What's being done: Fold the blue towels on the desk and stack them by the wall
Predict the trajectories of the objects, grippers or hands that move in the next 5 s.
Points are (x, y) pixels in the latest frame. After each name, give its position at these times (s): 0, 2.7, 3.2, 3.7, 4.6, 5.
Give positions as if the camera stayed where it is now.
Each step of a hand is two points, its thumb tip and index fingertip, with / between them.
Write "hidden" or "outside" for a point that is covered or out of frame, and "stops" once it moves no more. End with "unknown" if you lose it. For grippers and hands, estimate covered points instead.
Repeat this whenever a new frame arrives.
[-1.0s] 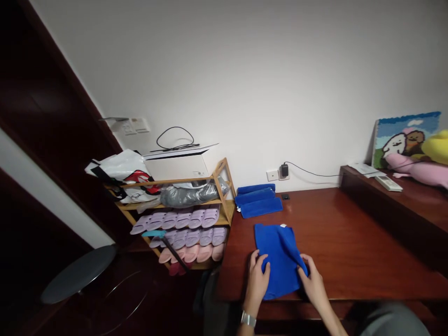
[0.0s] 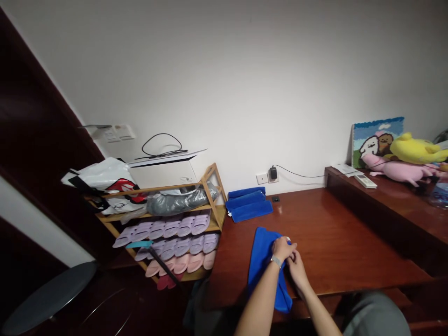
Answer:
blue towel with white tag: (266, 264) (292, 248) (294, 259) stops
left hand: (296, 245)/(294, 244) (218, 268)/(220, 268) (217, 287)/(220, 286) (215, 299)/(219, 287) (240, 243)/(238, 232) (240, 242)/(235, 231)

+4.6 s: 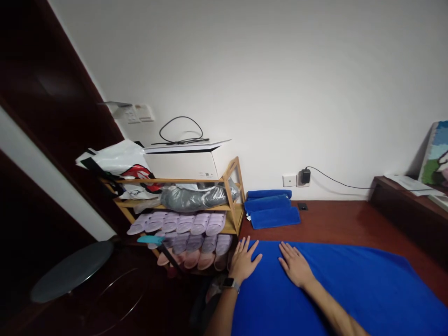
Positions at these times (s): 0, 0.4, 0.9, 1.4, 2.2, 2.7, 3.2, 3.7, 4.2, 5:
left hand: (261, 254)/(258, 240) (260, 253)/(255, 237) (256, 247)/(249, 237) (257, 249)/(250, 236) (254, 243)/(249, 233) (264, 295)/(261, 273) (263, 295)/(261, 273) (266, 255)/(264, 242) (260, 254)/(257, 240) (258, 252)/(253, 238)
right hand: (278, 257)/(278, 244) (383, 261)/(382, 251) (386, 257)/(389, 250) (276, 256)/(280, 242) (382, 253)/(387, 245) (291, 291)/(293, 269) outside/(430, 309) (303, 257)/(302, 242) (389, 261)/(386, 248) (280, 254)/(279, 239)

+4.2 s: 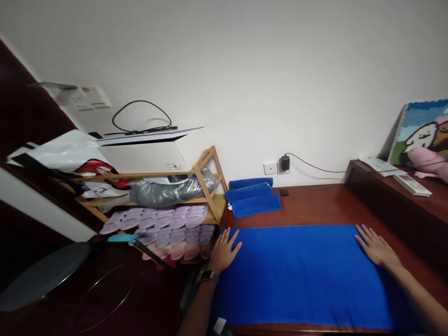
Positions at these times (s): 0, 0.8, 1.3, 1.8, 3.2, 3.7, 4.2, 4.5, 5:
left hand: (239, 243)/(237, 230) (237, 242)/(233, 228) (237, 241)/(233, 228) (236, 241)/(230, 228) (234, 243)/(232, 231) (238, 281)/(234, 260) (234, 276)/(231, 259) (242, 242)/(241, 230) (241, 241)/(241, 229)
right hand: (355, 238)/(355, 227) (256, 242)/(258, 228) (355, 237)/(358, 227) (356, 234)/(356, 227) (311, 241)/(310, 226) (294, 275)/(294, 255) (391, 285)/(382, 255) (288, 244)/(287, 230) (357, 240)/(356, 229)

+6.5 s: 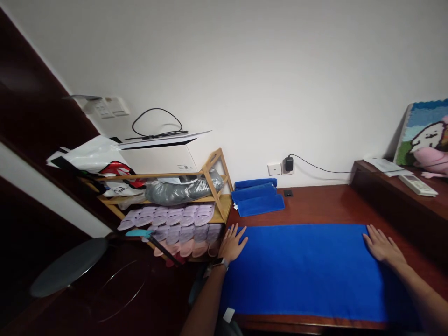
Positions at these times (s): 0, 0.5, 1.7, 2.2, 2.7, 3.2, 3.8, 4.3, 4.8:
blue towel with white tag: (308, 269) (308, 269) (301, 268) (301, 267) (295, 268) (257, 282) (254, 278) (259, 279) (299, 300)
left hand: (246, 237)/(246, 226) (234, 252)/(235, 242) (422, 322)/(438, 327) unknown
right hand: (363, 236)/(367, 226) (395, 288)/(385, 272) (371, 227)/(371, 229) (366, 223)/(369, 228) (346, 206)/(343, 208) (235, 223)/(231, 225) (230, 231)/(228, 231) (258, 215)/(260, 213) (365, 212)/(358, 204)

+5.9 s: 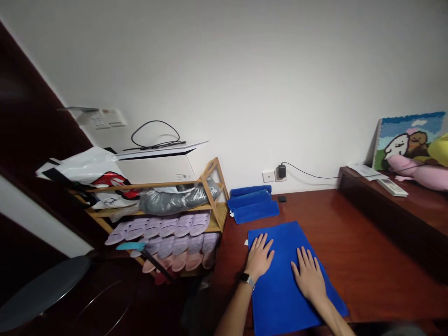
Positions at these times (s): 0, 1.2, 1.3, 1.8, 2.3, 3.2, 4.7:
left hand: (272, 252)/(274, 240) (266, 280)/(261, 261) (266, 280)/(261, 261) (291, 252)/(288, 239) (266, 240)/(262, 231) (305, 244)/(301, 233) (291, 242)/(285, 231)
right hand: (292, 265)/(296, 251) (303, 249)/(299, 237) (303, 247)/(301, 235) (304, 241)/(306, 230) stops

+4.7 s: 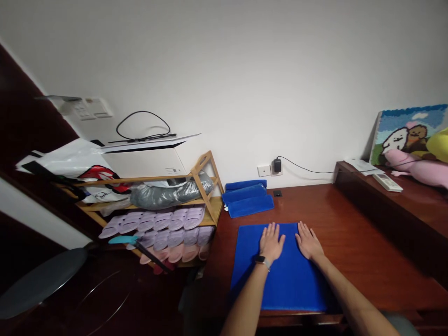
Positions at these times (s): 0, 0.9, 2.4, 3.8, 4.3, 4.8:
left hand: (283, 235)/(278, 224) (295, 242)/(292, 231) (273, 256)/(269, 240) (273, 264)/(269, 247) (249, 265)/(244, 249) (266, 263)/(264, 246)
right hand: (297, 235)/(299, 224) (299, 244)/(301, 232) (299, 251)/(301, 238) (303, 261)/(303, 246) (304, 269)/(305, 253) (305, 271)/(305, 254)

